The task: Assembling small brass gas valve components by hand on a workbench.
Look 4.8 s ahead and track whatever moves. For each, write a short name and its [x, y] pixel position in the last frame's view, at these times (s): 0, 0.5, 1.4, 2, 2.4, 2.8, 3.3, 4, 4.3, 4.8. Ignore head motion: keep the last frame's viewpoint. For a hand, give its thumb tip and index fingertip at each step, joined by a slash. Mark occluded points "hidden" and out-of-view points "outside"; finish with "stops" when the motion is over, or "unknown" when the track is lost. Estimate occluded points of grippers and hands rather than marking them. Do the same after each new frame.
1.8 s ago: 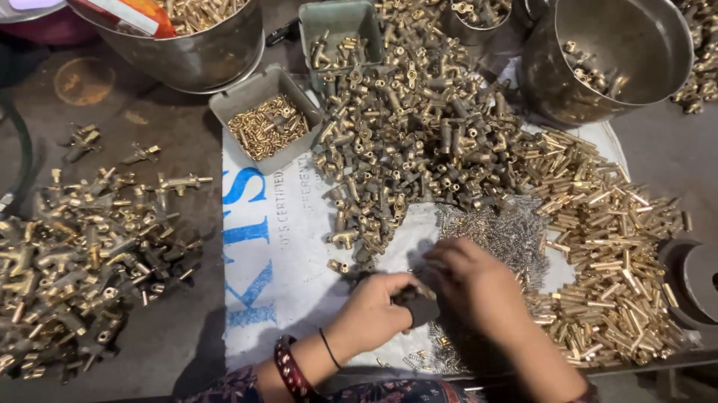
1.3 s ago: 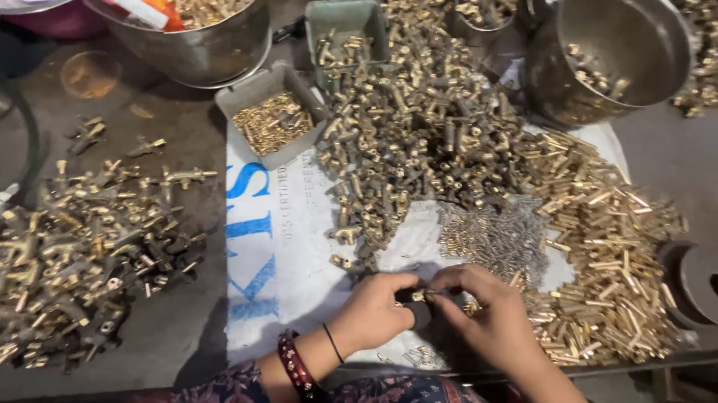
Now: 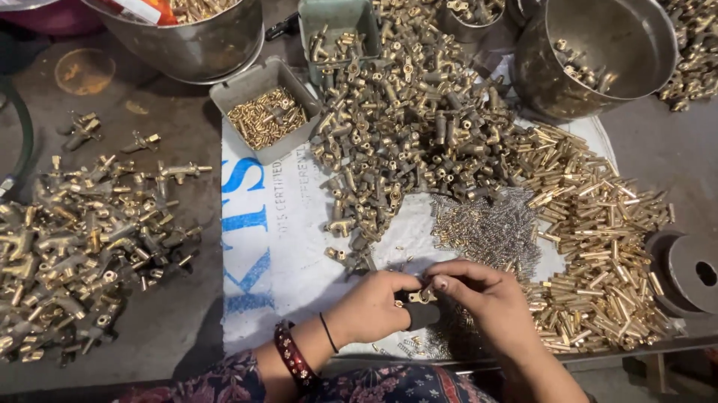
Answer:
brass valve body: [418, 297] [382, 288] [386, 295] [263, 238] hidden hidden hidden hidden hidden hidden
brass valve body: [340, 225] [340, 225] [340, 225] [340, 225] [340, 218] [328, 218] [410, 268] [432, 290] [418, 277] [418, 277]
left hand: [432, 314]/[433, 301] [404, 257]/[419, 268] [399, 249]/[411, 272] [256, 234]/[272, 222] [318, 218]/[313, 197] [311, 216]/[325, 197] [399, 284]/[423, 266] [434, 312]/[451, 299] [429, 295]/[442, 280] [410, 302]/[423, 280]
right hand: [441, 285]/[434, 276] [446, 259]/[440, 246] [418, 286]/[413, 272] [469, 282]/[472, 274] [451, 286]/[455, 274] [453, 273]/[455, 260] [438, 277]/[435, 256] [462, 290]/[458, 274] [547, 242]/[549, 227] [447, 278]/[439, 268]

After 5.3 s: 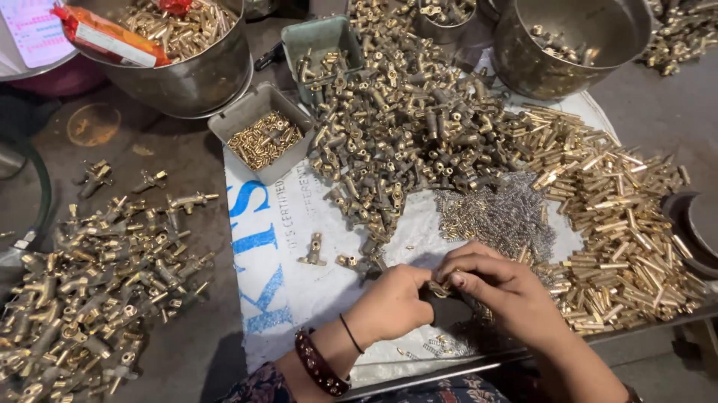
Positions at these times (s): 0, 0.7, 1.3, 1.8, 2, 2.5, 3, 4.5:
brass valve body: [436, 289] [382, 246] [406, 276] [414, 283] [436, 306] [447, 367] [468, 347] hidden
brass valve body: hidden hidden hidden hidden [374, 268] [393, 264] [492, 356] [429, 285]
left hand: [436, 309]/[445, 301] [377, 220]/[399, 241] [409, 235]/[420, 266] [420, 245]/[429, 275] [445, 328]/[458, 325] [441, 392]/[463, 402] [459, 369]/[487, 353] [429, 305]/[443, 287]
right hand: [457, 280]/[446, 278] [413, 254]/[409, 241] [425, 274]/[430, 262] [429, 283]/[434, 271] [469, 234]/[467, 226] [397, 281]/[398, 251] [422, 262]/[411, 242] [457, 286]/[447, 278]

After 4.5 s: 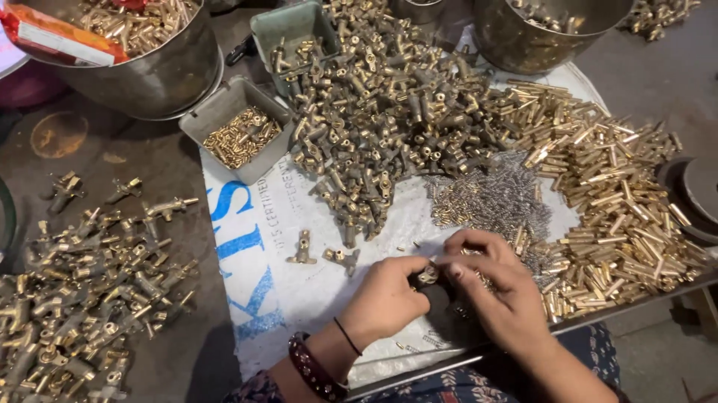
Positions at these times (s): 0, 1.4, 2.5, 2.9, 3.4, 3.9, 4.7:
brass valve body: [427, 275] [436, 284] [384, 277] [383, 283] [392, 288] hidden hidden
brass valve body: hidden hidden hidden hidden hidden [387, 210] [384, 240]
left hand: [429, 295]/[442, 276] [436, 304]/[442, 291] [388, 242]/[407, 268] [383, 243]/[401, 277] [395, 249]/[411, 276] [438, 301]/[447, 302] [387, 256]/[403, 242]
right hand: [456, 274]/[445, 266] [460, 273]/[450, 266] [432, 245]/[429, 232] [429, 263]/[427, 251] [412, 284]/[414, 272] [404, 206]/[402, 199] [445, 335]/[437, 321]

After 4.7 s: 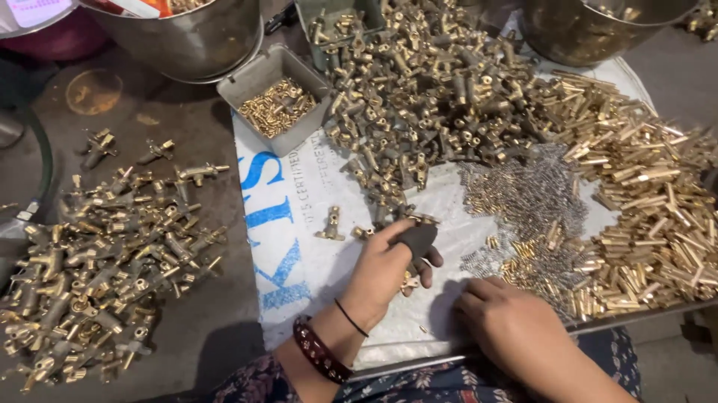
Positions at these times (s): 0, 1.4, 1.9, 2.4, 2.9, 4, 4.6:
brass valve body: [417, 222] [430, 248] [449, 281] [430, 253] [445, 272] [412, 239] [416, 253]
left hand: [420, 238]/[436, 226] [439, 270]/[444, 247] [453, 298]/[466, 272] [453, 267]/[454, 260] [444, 291]/[457, 267] [408, 216]/[427, 230] [411, 224]/[426, 242]
right hand: [469, 323]/[461, 308] [488, 252]/[483, 235] [478, 281]/[484, 259] [612, 194]/[622, 188] [476, 268]/[468, 250] [437, 242]/[432, 227] [439, 258]/[440, 238]

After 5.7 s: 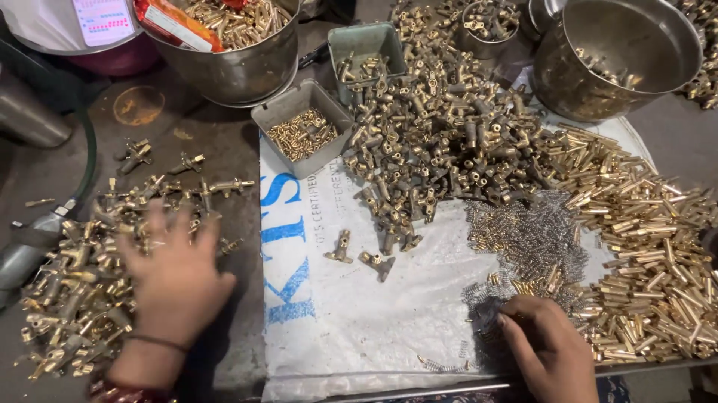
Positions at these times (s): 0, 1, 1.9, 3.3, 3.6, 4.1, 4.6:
brass valve body: [340, 249] [340, 249] [395, 273] [482, 313] [492, 318] [461, 306] [461, 307]
heap of assembled brass valves: [118, 280] [107, 262] [101, 251] stops
left hand: [222, 273]/[193, 213] [246, 209]/[242, 168] [373, 278]/[385, 234] [487, 333]/[495, 319] [505, 344]/[512, 332] [478, 321]/[477, 314] [474, 327]/[473, 311]
right hand: [507, 322]/[513, 312] [549, 328]/[549, 320] [558, 328]/[554, 319] [503, 315]/[509, 302] [531, 314]/[522, 307] [607, 255]/[614, 240] [502, 305]/[493, 292]

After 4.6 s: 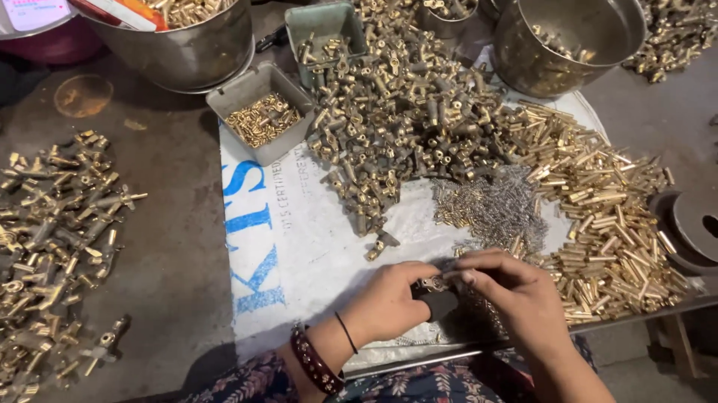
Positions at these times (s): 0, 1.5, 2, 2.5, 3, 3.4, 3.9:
brass valve body: [432, 284] [407, 268] [417, 286] hidden hidden hidden hidden
brass valve body: [381, 244] [381, 244] [381, 244] [381, 245] [413, 266] [383, 234] [411, 255]
left hand: [444, 303]/[443, 288] [403, 233]/[416, 268] [412, 253]/[423, 274] [469, 344]/[447, 373] [418, 282]/[419, 246] [406, 239]/[402, 223] [419, 267]/[425, 251]
right hand: [470, 279]/[462, 268] [444, 269]/[446, 255] [426, 282]/[431, 268] [388, 255]/[390, 229] [442, 266]/[445, 249] [387, 344]/[379, 328] [452, 264]/[449, 243]

